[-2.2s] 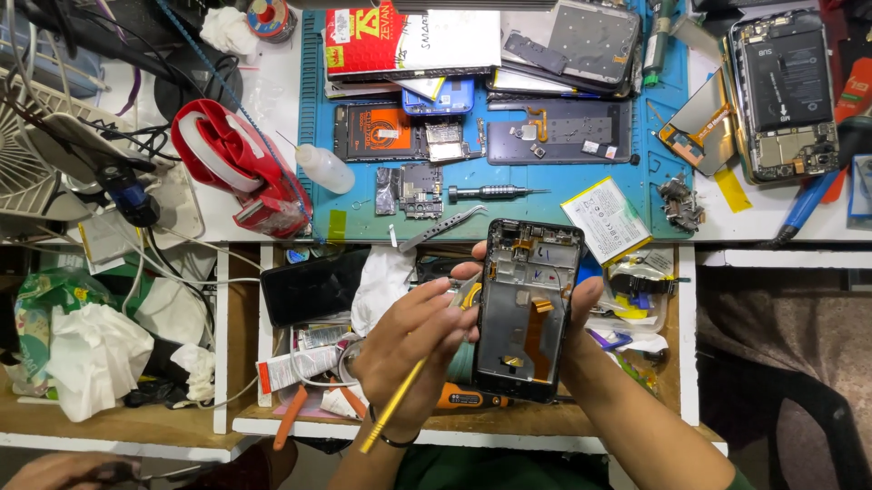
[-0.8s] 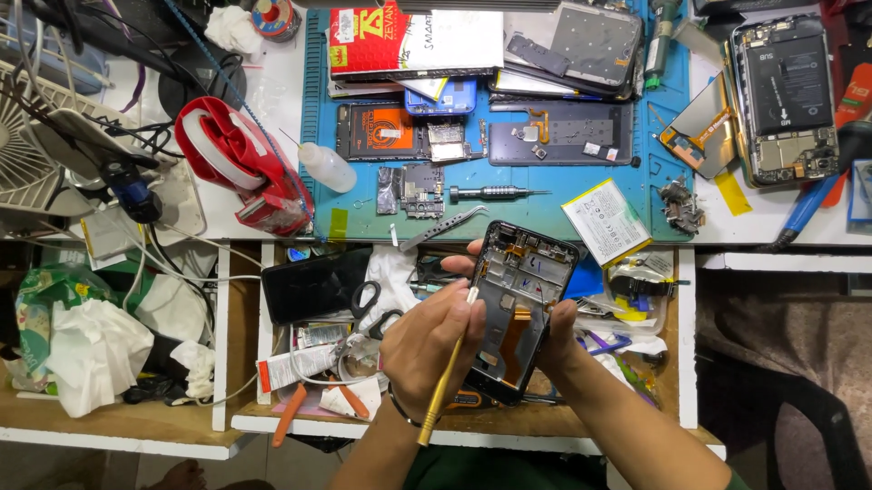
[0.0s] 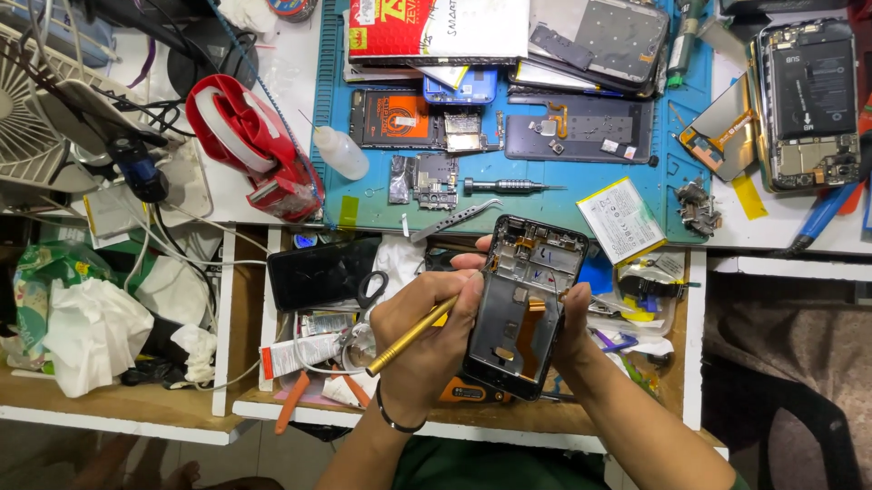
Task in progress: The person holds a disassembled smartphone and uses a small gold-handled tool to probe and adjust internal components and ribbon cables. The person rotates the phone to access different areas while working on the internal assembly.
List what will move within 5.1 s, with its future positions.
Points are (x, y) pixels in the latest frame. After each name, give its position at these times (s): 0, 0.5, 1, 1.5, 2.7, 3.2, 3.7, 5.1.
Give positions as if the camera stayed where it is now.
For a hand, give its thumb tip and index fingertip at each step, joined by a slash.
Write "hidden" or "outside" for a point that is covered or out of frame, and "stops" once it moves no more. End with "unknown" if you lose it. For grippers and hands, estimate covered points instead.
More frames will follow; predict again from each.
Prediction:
disassembled smartphone frame with orange ribbon cable: (525, 306) (526, 309) (544, 309) (545, 310) (529, 307) (533, 307) (515, 308) (521, 311)
gold-handled precision knife: (416, 332) (426, 348) (450, 380) (468, 388) (469, 332) (478, 322) (479, 329) (472, 330)
left hand: (476, 282)/(474, 292) (480, 295)/(473, 298) (501, 325)/(495, 316) (500, 320)/(504, 310) (495, 277)/(487, 265) (492, 266)/(494, 265) (487, 275)/(487, 273) (489, 278)/(474, 271)
right hand: (589, 294)/(483, 247) (593, 299)/(483, 249) (620, 268)/(495, 253) (626, 287)/(494, 255) (587, 320)/(481, 239) (590, 317)/(488, 236) (574, 308)/(478, 236) (591, 303)/(480, 249)

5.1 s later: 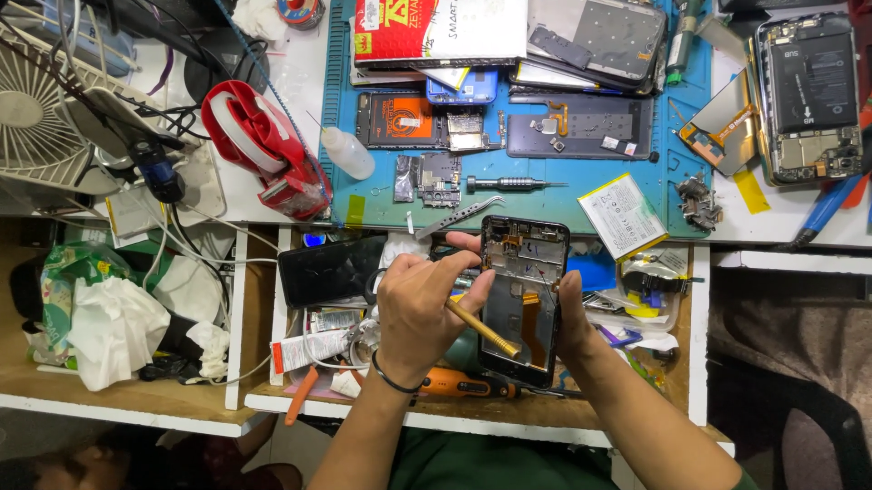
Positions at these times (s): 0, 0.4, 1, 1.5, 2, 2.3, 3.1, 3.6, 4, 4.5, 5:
disassembled smartphone frame with orange ribbon cable: (522, 302) (524, 299) (529, 296) (525, 297) (523, 296) (533, 294) (541, 295) (544, 294) (539, 293) (532, 290) (530, 289)
gold-handled precision knife: (474, 321) (479, 318) (486, 314) (465, 305) (471, 302) (380, 322) (472, 372) (477, 369) (481, 367) (471, 351) (456, 283)
left hand: (491, 271)/(476, 264) (486, 264)/(479, 264) (487, 261)/(483, 264) (480, 261)/(469, 266) (485, 261)/(473, 268) (411, 292)/(440, 302) (497, 327)/(500, 310) (495, 318)/(501, 303) (492, 317)/(505, 301) (489, 300)/(493, 290) (463, 276)/(458, 291)
right hand: (588, 293)/(482, 243) (591, 283)/(479, 238) (602, 274)/(484, 234) (600, 264)/(480, 232) (593, 253)/(474, 227) (602, 252)/(481, 238) (613, 281)/(510, 234) (610, 282)/(509, 234) (591, 287)/(502, 236) (567, 281)/(494, 231) (593, 265)/(494, 223)

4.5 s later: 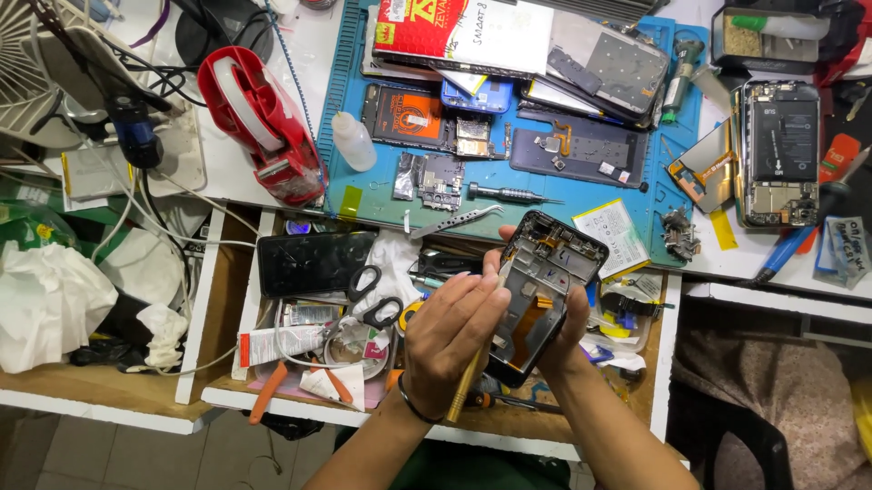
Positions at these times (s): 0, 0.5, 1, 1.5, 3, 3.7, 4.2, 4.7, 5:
disassembled smartphone frame with orange ribbon cable: (540, 298) (531, 298) (530, 299) (531, 298) (549, 295) (567, 300) (567, 299) (567, 300) (554, 295)
gold-handled precision knife: (476, 354) (464, 284) (487, 287) (494, 282) (404, 288) (453, 362) (455, 381) (451, 370) (419, 342)
left hand: (496, 304)/(504, 295) (473, 278)/(463, 293) (509, 264)/(502, 252) (504, 254)/(499, 253) (437, 265)/(462, 269) (518, 343)/(507, 316) (520, 350)/(520, 330) (506, 337)/(508, 314) (467, 322)/(478, 289)
right hand: (580, 292)/(503, 236) (596, 280)/(499, 230) (579, 295)/(495, 232) (577, 293)/(488, 231) (618, 261)/(506, 232) (616, 246)/(527, 241) (619, 247)/(529, 238) (621, 248)/(527, 241) (620, 266)/(510, 235)

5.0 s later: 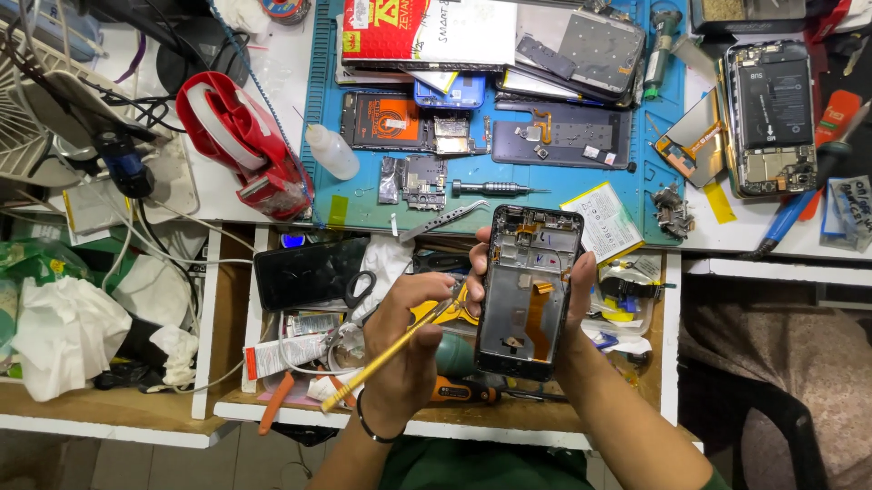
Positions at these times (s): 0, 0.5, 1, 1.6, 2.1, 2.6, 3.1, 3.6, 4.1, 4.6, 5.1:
disassembled smartphone frame with orange ribbon cable: (529, 293) (531, 291) (548, 268) (551, 276) (545, 275) (533, 243) (535, 231) (531, 243) (526, 251) stops
gold-handled precision knife: (388, 354) (364, 315) (361, 303) outside (463, 116) (419, 276) (471, 271) (470, 281) (467, 285) (467, 287) (459, 281)
left hand: (430, 331)/(449, 295) (423, 312)/(439, 317) (404, 266)/(423, 252) (506, 28)/outside outside (465, 247)/(472, 216) (500, 246)/(504, 222) (492, 250)/(500, 231) (487, 253)/(497, 235) stops
right hand: (592, 258)/(482, 235) (600, 257)/(482, 234) (624, 232)/(506, 202) (620, 234)/(507, 215) (614, 230)/(496, 212) (602, 206)/(493, 180) (592, 198)/(504, 176) (590, 214)/(502, 191) (587, 225)/(503, 199) (588, 226)/(501, 201) (578, 222)/(496, 203)

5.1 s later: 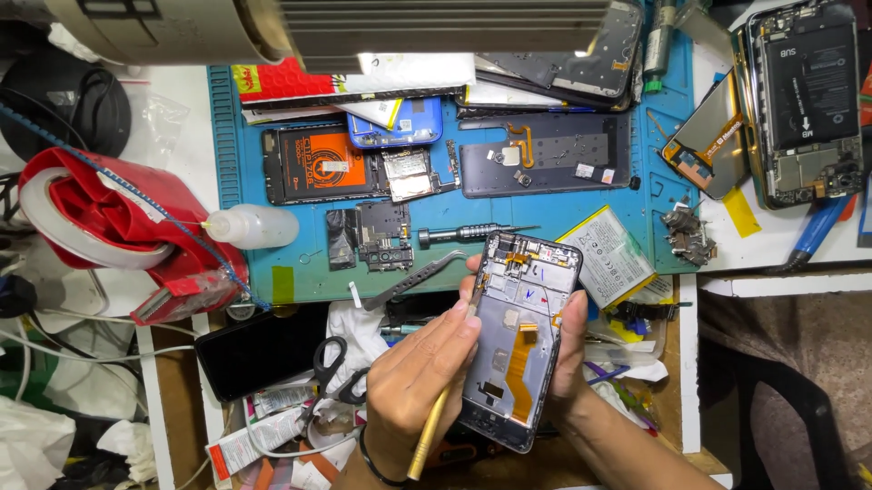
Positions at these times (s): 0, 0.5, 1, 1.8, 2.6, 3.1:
disassembled smartphone frame with orange ribbon cable: (518, 340) (516, 345) (523, 351) (522, 357) (514, 368) (522, 367)
gold-handled precision knife: (441, 397) (438, 399) (450, 422) (432, 459) (434, 470) (442, 476)
left hand: (471, 342)/(475, 322) (460, 347)/(474, 326) (466, 365)/(479, 343) (450, 392)/(472, 366) (444, 398)/(463, 386) (468, 418)/(478, 396)
right hand: (581, 299)/(474, 265) (569, 306)/(474, 266) (579, 308)/(472, 270) (581, 321)/(469, 283) (571, 342)/(457, 297) (578, 313)/(467, 292)

